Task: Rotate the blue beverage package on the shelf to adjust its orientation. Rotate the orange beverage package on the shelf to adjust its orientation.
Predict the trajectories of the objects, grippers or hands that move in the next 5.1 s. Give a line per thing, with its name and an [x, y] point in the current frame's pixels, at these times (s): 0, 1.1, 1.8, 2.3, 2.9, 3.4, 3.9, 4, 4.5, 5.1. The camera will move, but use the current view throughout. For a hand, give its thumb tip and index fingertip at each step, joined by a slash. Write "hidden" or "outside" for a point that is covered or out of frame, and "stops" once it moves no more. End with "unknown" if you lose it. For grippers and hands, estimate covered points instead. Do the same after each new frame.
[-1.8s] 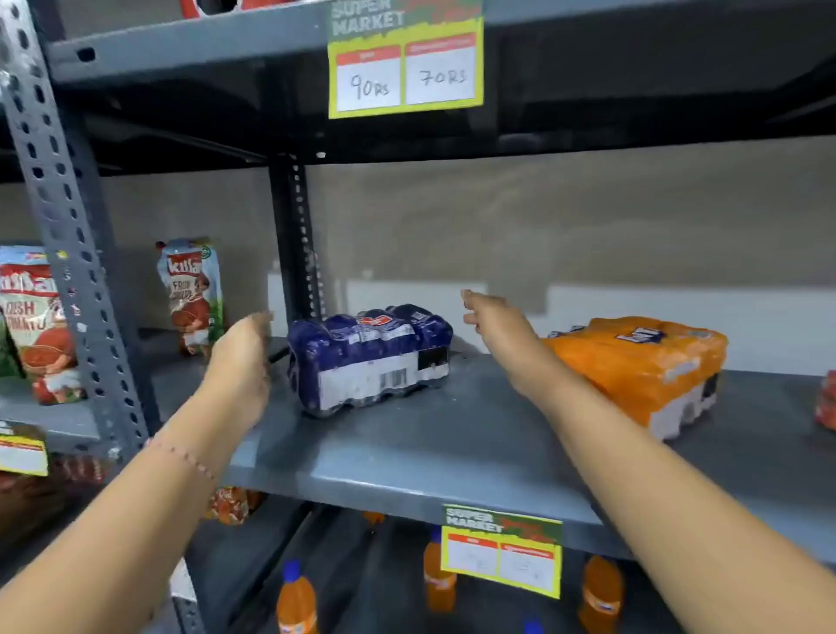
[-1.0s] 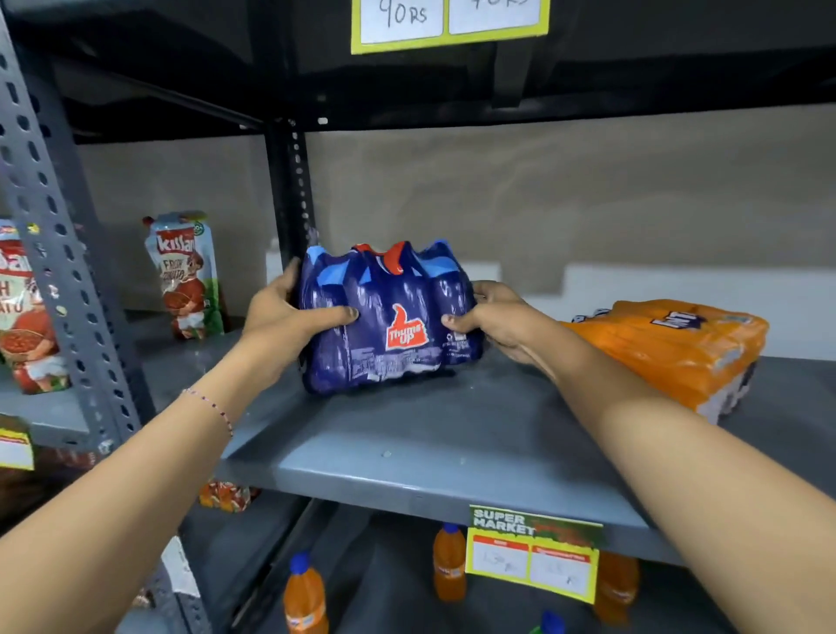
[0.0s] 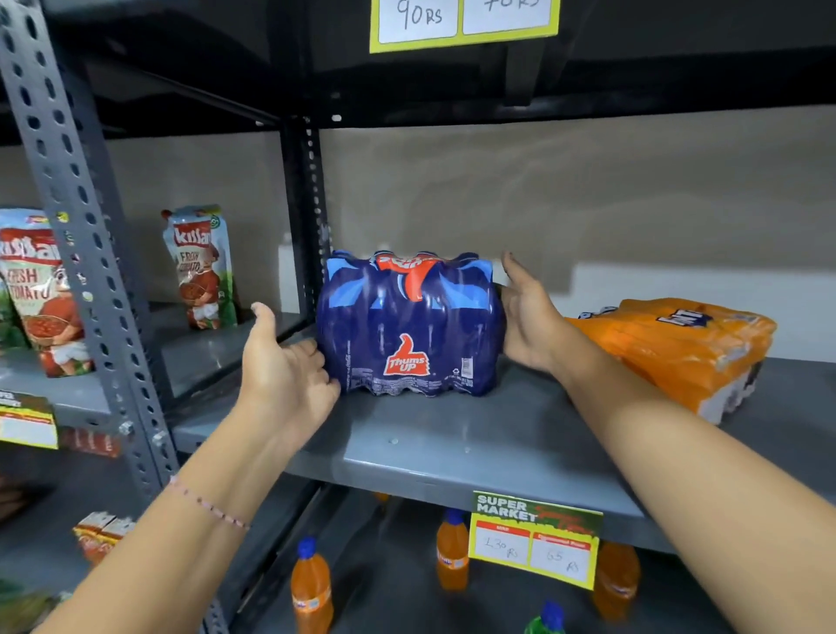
blue Thums Up bottle pack: [410, 324] [417, 341] [393, 322] [407, 320] [398, 316] stops
orange Fanta bottle pack: [682, 353] [682, 353] [682, 353] [682, 353] [682, 353] [735, 351] [715, 334] [714, 333] [688, 336] [720, 352]
left hand: [270, 297]/[351, 324] [414, 403]/[392, 332] [303, 331]/[320, 324] [336, 261]/[370, 279] [541, 311]/[541, 326] [702, 323]/[647, 312] [646, 351]/[581, 289] [642, 343]/[578, 310] [588, 357]/[556, 330] [640, 300]/[623, 327]
right hand: [500, 252]/[456, 287] [470, 255]/[427, 295] [464, 252]/[443, 268] [445, 299]/[457, 273] [666, 245]/[677, 278] [724, 288]/[744, 334] [769, 298]/[733, 314] [799, 280]/[731, 303] [816, 285]/[749, 321] [812, 289]/[743, 371]

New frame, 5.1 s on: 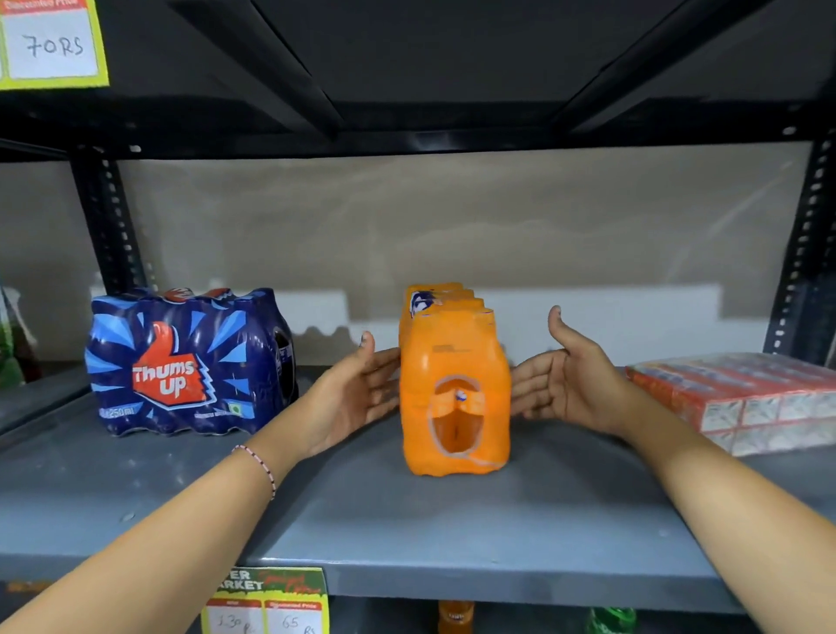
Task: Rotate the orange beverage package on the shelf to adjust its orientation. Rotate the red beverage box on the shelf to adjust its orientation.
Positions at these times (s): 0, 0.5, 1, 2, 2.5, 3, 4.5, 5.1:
orange Fanta bottle pack: [453, 379] [444, 376] [460, 363] [497, 371] stops
red Maaza juice carton pack: [739, 401] [739, 401] [739, 401] [739, 401] [726, 406] [735, 384] [762, 408] [734, 409]
left hand: [382, 334]/[411, 355] [401, 426]/[412, 377] [372, 343]/[399, 348] [503, 295]/[531, 296] [710, 455]/[670, 378] [693, 449]/[675, 328] [762, 307]/[717, 370] outside/[823, 413]
right hand: [550, 310]/[505, 390] [545, 312]/[508, 336] [520, 328]/[533, 319] [730, 278]/[735, 308] [778, 340]/[790, 364] [816, 331]/[795, 355] outside [780, 324]/[748, 331]

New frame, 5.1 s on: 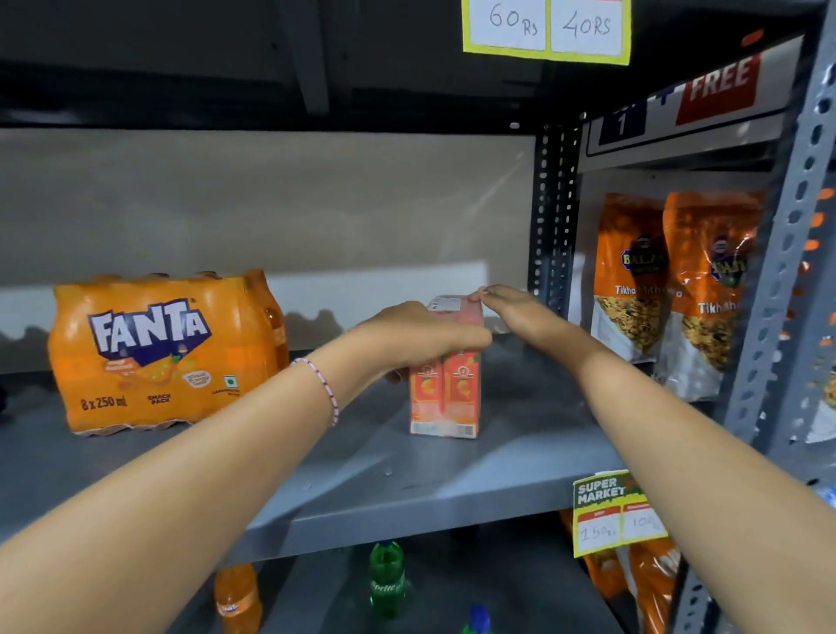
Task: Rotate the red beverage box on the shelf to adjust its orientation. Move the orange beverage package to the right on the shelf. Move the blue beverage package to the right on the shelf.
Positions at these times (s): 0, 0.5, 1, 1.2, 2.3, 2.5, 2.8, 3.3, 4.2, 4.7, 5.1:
orange Fanta bottle pack: [167, 352] [167, 352] [167, 352] [167, 352] [167, 352] [167, 352] [167, 352] [163, 350] [109, 402] [102, 413] [74, 421]
red Maaza juice carton pack: [447, 369] [424, 351] [425, 345] [433, 352] [488, 394] [492, 394] [519, 387] stops
left hand: [485, 341]/[457, 362] [366, 333]/[355, 334] [359, 310]/[377, 332] [367, 314]/[376, 333] [390, 356]/[391, 362] [391, 358]/[397, 368] [282, 352]/[278, 324] [63, 327]/[102, 354] outside/[6, 406] outside/[6, 394] outside
right hand: [479, 291]/[464, 299] [480, 287]/[494, 315] [482, 304]/[469, 316] [498, 305]/[480, 323] [582, 337]/[552, 353] [586, 339]/[555, 352] [589, 334]/[613, 280] [202, 344]/[253, 336] [184, 389]/[241, 392] [171, 401]/[242, 406] [138, 416]/[239, 370]

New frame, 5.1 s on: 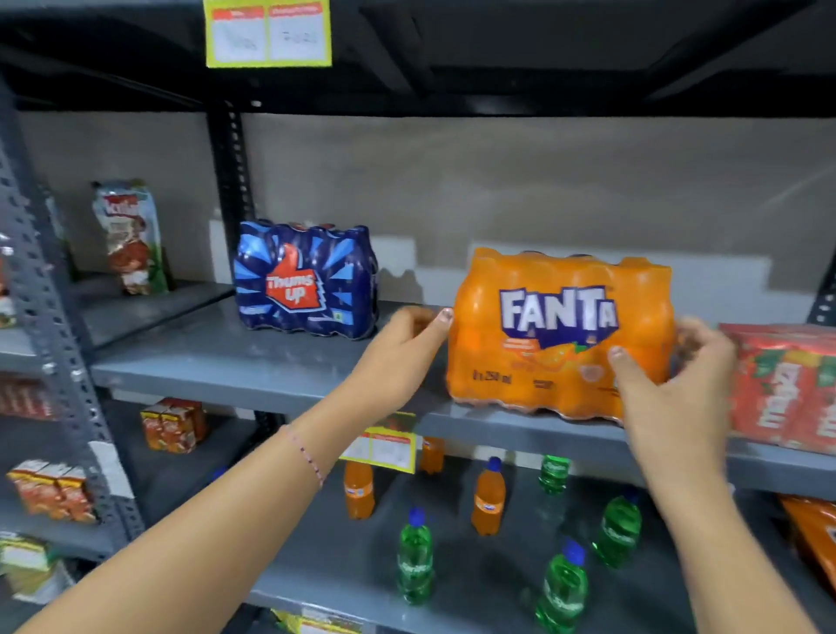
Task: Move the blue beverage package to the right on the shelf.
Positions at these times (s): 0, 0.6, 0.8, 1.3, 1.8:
blue Thums Up bottle pack: [306, 280] [338, 289] [349, 293] [369, 316] [373, 320]
orange Fanta bottle pack: [562, 336] [521, 327] stops
left hand: [447, 311]/[438, 314] [253, 261]/[258, 278] [251, 263]/[257, 277] [242, 289]/[249, 309] [240, 298]/[247, 314]
right hand: [612, 341]/[668, 322] [320, 288]/[342, 282] [334, 294]/[353, 290] [349, 321]/[382, 316] [349, 331]/[387, 323]

